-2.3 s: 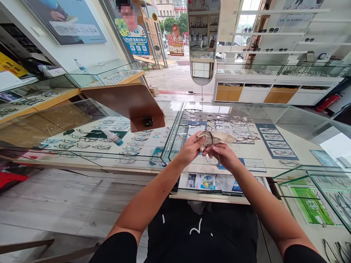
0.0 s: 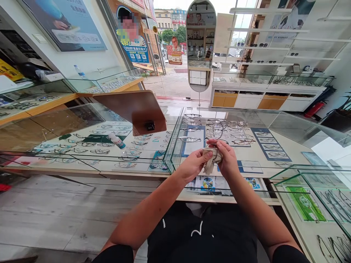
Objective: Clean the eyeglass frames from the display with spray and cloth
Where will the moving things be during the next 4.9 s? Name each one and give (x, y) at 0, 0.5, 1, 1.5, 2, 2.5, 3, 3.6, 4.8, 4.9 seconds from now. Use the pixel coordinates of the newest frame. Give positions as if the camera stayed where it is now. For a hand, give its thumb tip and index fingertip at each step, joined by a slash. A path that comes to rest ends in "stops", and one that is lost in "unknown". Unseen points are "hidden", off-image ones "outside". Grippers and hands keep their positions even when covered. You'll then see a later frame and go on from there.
thin metal-rimmed eyeglasses: (216, 142) (216, 142) (214, 143) (213, 144) (211, 145) (210, 147) (211, 147) (214, 147) (219, 144) (220, 143)
left hand: (213, 152)/(214, 154) (210, 152)/(213, 153) (213, 156)/(214, 147) (207, 150)/(213, 152) (208, 150)/(213, 152) (207, 150)/(212, 152) (210, 154)/(213, 152) (212, 157)/(216, 157) (220, 175)/(219, 150) (217, 174)/(221, 153)
right hand: (216, 142)/(210, 142) (216, 144)/(210, 144) (212, 146)/(207, 146) (212, 147)/(206, 146) (211, 147)/(204, 149) (210, 149)/(203, 149) (212, 150)/(208, 150) (215, 148)/(210, 151) (224, 144)/(220, 148) (225, 143)/(222, 146)

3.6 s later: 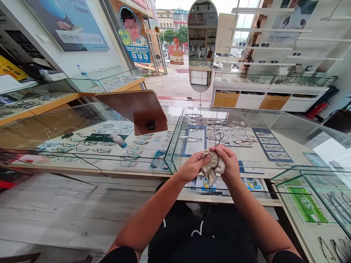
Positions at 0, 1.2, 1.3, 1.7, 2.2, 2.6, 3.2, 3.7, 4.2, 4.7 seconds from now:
beige cleaning cloth: (212, 165) (220, 162) (218, 162) (186, 152) (165, 141) (150, 149) stops
thin metal-rimmed eyeglasses: (216, 147) (220, 143) (221, 143) (223, 147) (219, 151) (218, 155) (211, 157) (204, 127) (207, 120) (208, 120)
left hand: (214, 157)/(217, 157) (221, 175)/(220, 150) (218, 174)/(222, 153) (165, 132)/(175, 132) (168, 142)/(164, 138) (184, 151)/(177, 131) (206, 165)/(201, 146) (199, 135)/(188, 119) (202, 128)/(191, 111) (206, 130)/(192, 113)
right hand: (216, 148)/(211, 151) (225, 144)/(222, 148) (227, 143)/(223, 146) (227, 144)/(225, 148) (221, 150)/(221, 154) (218, 153)/(217, 158) (221, 149)/(213, 157) (216, 141)/(222, 125) (220, 132)/(227, 115) (221, 131)/(227, 115)

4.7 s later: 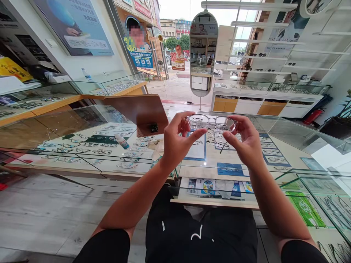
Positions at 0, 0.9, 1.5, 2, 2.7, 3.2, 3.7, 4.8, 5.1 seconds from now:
thin metal-rimmed eyeglasses: (210, 122) (212, 123) (210, 125) (209, 125) (210, 125) (210, 125) (213, 128) (211, 127) (209, 130)
left hand: (209, 131)/(196, 116) (206, 132)/(197, 117) (209, 135)/(196, 118) (206, 136)/(195, 119) (207, 135)/(196, 120) (205, 134)/(197, 119) (209, 140)/(198, 120) (205, 137)/(195, 119) (204, 140)/(194, 124)
right hand: (222, 133)/(227, 119) (222, 133)/(229, 119) (222, 134)/(225, 121) (221, 135)/(225, 121) (221, 134)/(225, 122) (220, 134)/(226, 121) (223, 139)/(228, 123) (220, 138)/(227, 121) (229, 138)/(233, 125)

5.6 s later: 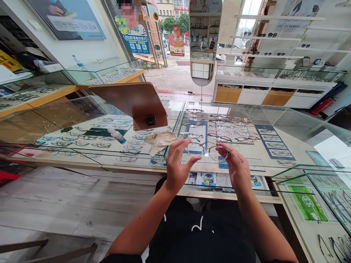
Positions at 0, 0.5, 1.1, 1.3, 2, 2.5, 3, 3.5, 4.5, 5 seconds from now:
thin metal-rimmed eyeglasses: (207, 150) (205, 155) (203, 164) (204, 165) (211, 151) (204, 148) (196, 125) (196, 124) hidden hidden
black round eyeglasses: hidden hidden hidden hidden hidden hidden hidden hidden (199, 122) (203, 147)
left hand: (200, 156)/(192, 141) (198, 159)/(192, 144) (196, 168)/(202, 160) (199, 174)/(203, 163) (201, 166)/(203, 163) (207, 155)/(204, 155) (192, 127)/(192, 128) (190, 128)/(189, 129) (199, 123)/(196, 125) (203, 148)/(201, 150)
right hand: (231, 151)/(221, 145) (227, 156)/(218, 149) (210, 168)/(209, 170) (210, 170)/(209, 173) (214, 156)/(213, 158) (207, 162)/(203, 154) (228, 151)/(239, 162) (228, 152)/(239, 163) (226, 149)/(235, 161) (204, 149)/(208, 152)

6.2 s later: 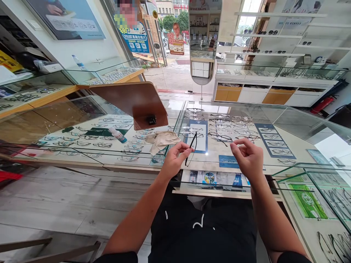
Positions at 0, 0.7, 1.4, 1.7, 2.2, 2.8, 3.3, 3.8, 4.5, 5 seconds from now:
black round eyeglasses: (192, 148) (206, 153) (185, 144) (189, 146) (208, 154) (211, 155) (224, 154) (227, 154) (214, 155) (207, 159)
small spray bottle: (117, 135) (117, 135) (117, 135) (117, 135) (117, 135) (117, 135) (117, 135) (134, 140) (180, 153) (194, 155)
left hand: (191, 149)/(191, 152) (203, 158)/(203, 160) (187, 146)/(187, 147) (192, 148)/(191, 149) (208, 158)/(207, 158) (203, 159)/(206, 154) (127, 139)/(106, 136) unknown
right hand: (231, 146)/(232, 150) (206, 155)/(210, 159) (216, 152)/(219, 157) (223, 152)/(227, 160) (208, 163)/(205, 155) (208, 162)/(206, 156) (221, 159)/(219, 160) (225, 158)/(223, 162) (214, 157)/(209, 161) (207, 161)/(201, 167)

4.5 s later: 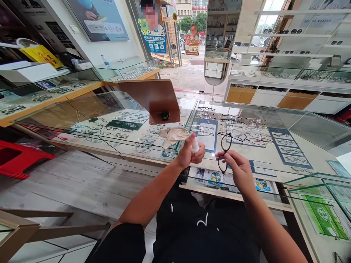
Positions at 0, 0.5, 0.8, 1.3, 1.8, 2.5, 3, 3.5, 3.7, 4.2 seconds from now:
beige cleaning cloth: (173, 135) (173, 135) (173, 135) (173, 135) (173, 135) (173, 135) (178, 135) (189, 152) (199, 150) (207, 154)
black round eyeglasses: (224, 153) (217, 156) (220, 153) (226, 148) (233, 150) (234, 151) (234, 152) (228, 153) (222, 156) (219, 157)
small spray bottle: (195, 145) (207, 149) (207, 150) (197, 147) (165, 135) (144, 127) stops
left hand: (191, 130)/(194, 156) (214, 139)/(207, 157) (212, 141)/(205, 162) (196, 141)/(197, 156) unknown
right hand: (224, 155)/(219, 158) (218, 157)/(211, 163) (221, 154)/(214, 157) (228, 149)/(220, 150) (235, 150)/(228, 151) (236, 151)/(229, 152) (235, 152)/(228, 153) (230, 153)/(223, 155) (223, 156)/(216, 160) (220, 158)/(213, 163)

